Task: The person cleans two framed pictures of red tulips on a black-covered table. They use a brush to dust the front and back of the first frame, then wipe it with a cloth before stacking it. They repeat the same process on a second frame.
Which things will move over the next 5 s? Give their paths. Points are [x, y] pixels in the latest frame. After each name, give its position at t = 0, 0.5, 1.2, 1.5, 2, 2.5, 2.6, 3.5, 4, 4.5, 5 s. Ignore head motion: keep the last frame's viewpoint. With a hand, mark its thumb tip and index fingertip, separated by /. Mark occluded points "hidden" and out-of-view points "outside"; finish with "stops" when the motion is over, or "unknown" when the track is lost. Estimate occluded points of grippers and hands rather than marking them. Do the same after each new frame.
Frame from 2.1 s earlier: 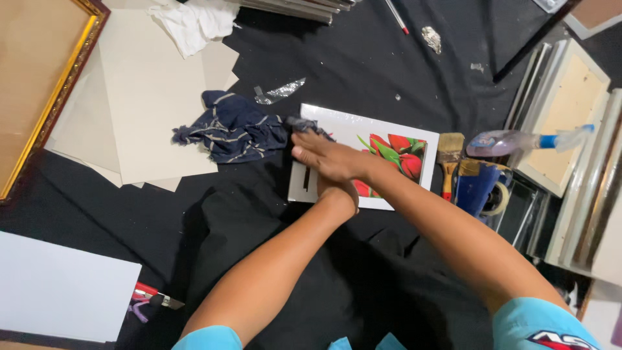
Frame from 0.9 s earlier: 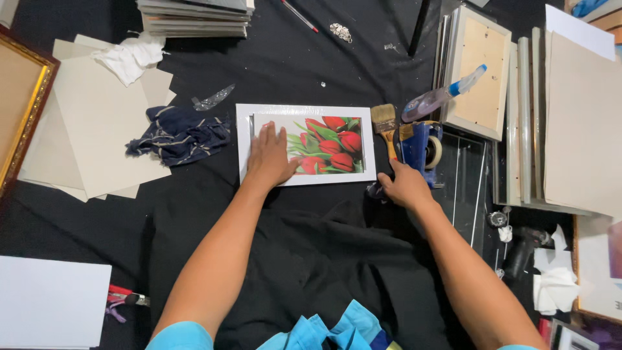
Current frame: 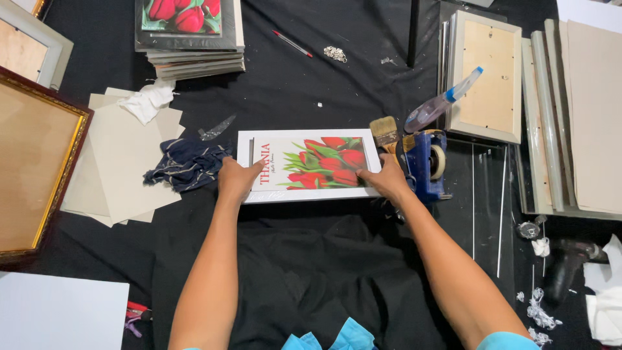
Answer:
white picture frame with red tulip print: [309, 165] [308, 163] [320, 166] [320, 169] [307, 176] [305, 162] [305, 162] [306, 156] [302, 161] [297, 160] [291, 163]
small navy wiping cloth: [391, 206] [391, 206] [391, 206] [391, 206] [391, 206] [391, 206] [391, 206] [391, 206] [391, 207] [377, 169] [342, 170]
left hand: [262, 163]/[230, 161] [232, 185]/[245, 154] [251, 185]/[272, 165] [250, 182]/[255, 179] [230, 162]/[236, 156] [240, 135]/[247, 142] [240, 134]/[246, 143] [246, 137]/[247, 151] [265, 165]/[245, 145] [289, 182]/[282, 148] [361, 235]/[356, 210]
right hand: [358, 171]/[381, 156] [358, 168]/[377, 147] [370, 167]/[370, 151] [406, 147]/[386, 165] [386, 156]/[387, 161] [367, 147]/[369, 145] [365, 147]/[366, 146] [367, 146]/[374, 139] [382, 201]/[390, 194] [389, 175]/[386, 170] [357, 161]/[355, 144]

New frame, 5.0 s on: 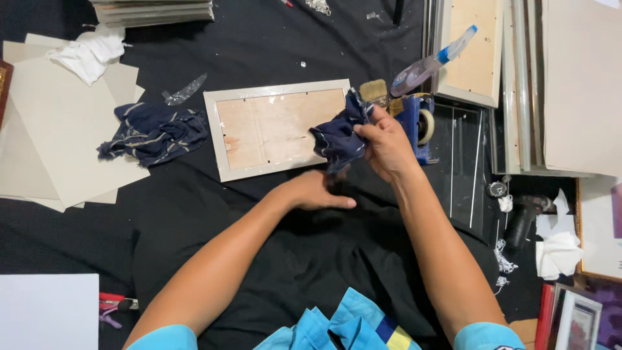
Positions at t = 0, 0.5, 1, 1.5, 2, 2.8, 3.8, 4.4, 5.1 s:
small navy wiping cloth: [341, 136] [326, 148] [323, 130] [283, 133] [336, 74] [282, 153] [200, 113] [275, 91] [355, 142]
left hand: [361, 205]/[348, 178] [270, 131]/[268, 110] [261, 133]/[260, 116] [262, 137]/[259, 115] [273, 134]/[258, 113] [277, 115]/[274, 101] [302, 168]/[293, 144] [309, 187]/[296, 144] [308, 181]/[292, 144]
right hand: [352, 126]/[350, 107] [307, 177]/[320, 152] [305, 151]/[327, 137] [289, 160]/[285, 142] [342, 107]/[337, 90] [275, 180]/[261, 157] [224, 121]/[224, 119] [293, 93]/[291, 90] [370, 158]/[368, 155]

